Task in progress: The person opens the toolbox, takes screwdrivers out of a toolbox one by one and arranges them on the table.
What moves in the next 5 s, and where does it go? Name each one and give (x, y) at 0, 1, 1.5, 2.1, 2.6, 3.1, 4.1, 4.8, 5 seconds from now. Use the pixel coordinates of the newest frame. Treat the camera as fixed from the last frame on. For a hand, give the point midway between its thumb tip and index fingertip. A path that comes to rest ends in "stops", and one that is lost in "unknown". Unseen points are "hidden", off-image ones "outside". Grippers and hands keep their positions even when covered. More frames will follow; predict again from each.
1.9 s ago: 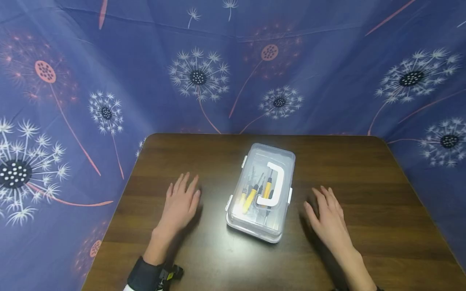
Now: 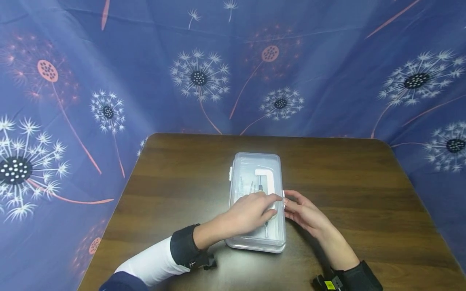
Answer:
white toolbox with clear lid: (256, 202) (257, 200) (258, 200) (252, 200) (245, 198) (241, 197) (238, 200) stops
left hand: (284, 206) (251, 191) (242, 190) (211, 186) (195, 184) (194, 192) (195, 199) (184, 193) (186, 198)
right hand: (287, 197) (292, 195) (291, 198) (301, 201) (311, 203) (308, 201) (298, 199) (254, 190) (212, 204)

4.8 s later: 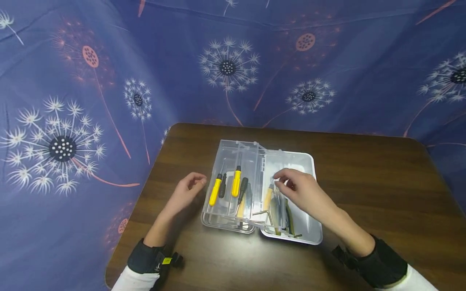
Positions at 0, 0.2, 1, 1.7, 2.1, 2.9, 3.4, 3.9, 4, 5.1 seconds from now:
yellow-handled screwdriver: (216, 187) (216, 187) (216, 189) (253, 177) (318, 177) (345, 201) stops
left hand: (209, 182) (211, 188) (212, 192) stops
right hand: (281, 184) (240, 194) (221, 191) (253, 176) (317, 179) (345, 202) (350, 201) (354, 196) (352, 194) (223, 181)

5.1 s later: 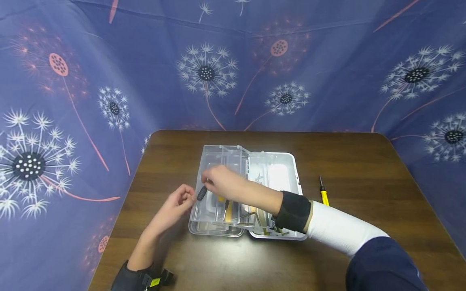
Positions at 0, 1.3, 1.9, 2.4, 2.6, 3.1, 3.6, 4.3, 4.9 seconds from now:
black-handled screwdriver: (203, 191) (210, 187) (262, 165) (323, 173) (330, 179) (330, 191) (329, 191) (324, 192) (324, 192)
right hand: (208, 185) (208, 185) (262, 170) (330, 171) (337, 181) (338, 196) (336, 194) (308, 170) (238, 176)

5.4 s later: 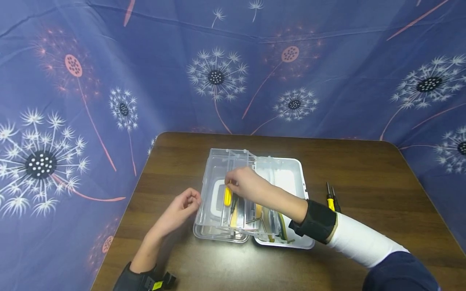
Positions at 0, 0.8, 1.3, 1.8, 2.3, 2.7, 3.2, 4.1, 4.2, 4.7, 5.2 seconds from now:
yellow-handled screwdriver: (228, 192) (232, 191) (241, 183) (280, 182) (325, 191) (344, 202) (341, 201) (343, 201) stops
right hand: (231, 188) (232, 187) (237, 182) (279, 182) (332, 188) (352, 200) (350, 200) (334, 185) (322, 181) (261, 188) (242, 199)

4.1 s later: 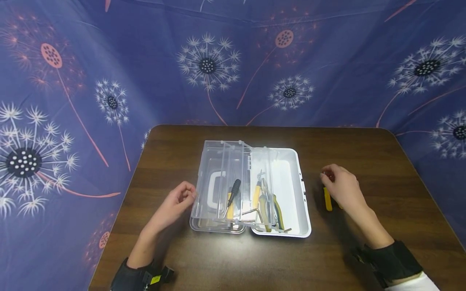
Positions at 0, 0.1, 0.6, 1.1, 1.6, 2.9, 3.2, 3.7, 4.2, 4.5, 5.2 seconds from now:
black-handled screwdriver: (234, 191) (234, 191) (234, 191) (233, 193) (230, 195) (292, 177) (321, 172) (342, 184) (344, 194) stops
right hand: (329, 175) (317, 171) (255, 180) (237, 192) (235, 192) (297, 181) (328, 177) (353, 188) (354, 194) (353, 193) (312, 170)

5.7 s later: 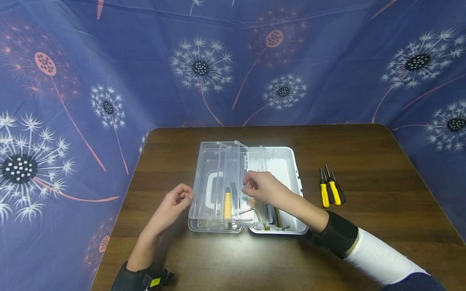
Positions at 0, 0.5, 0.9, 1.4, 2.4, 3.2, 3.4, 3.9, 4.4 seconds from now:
black-handled screwdriver: (234, 194) (234, 194) (244, 184) (249, 184) (347, 181) (344, 186) stops
right hand: (249, 190) (241, 193) (249, 188) (256, 189) (355, 183) (352, 188) (353, 188) (342, 176) (281, 175)

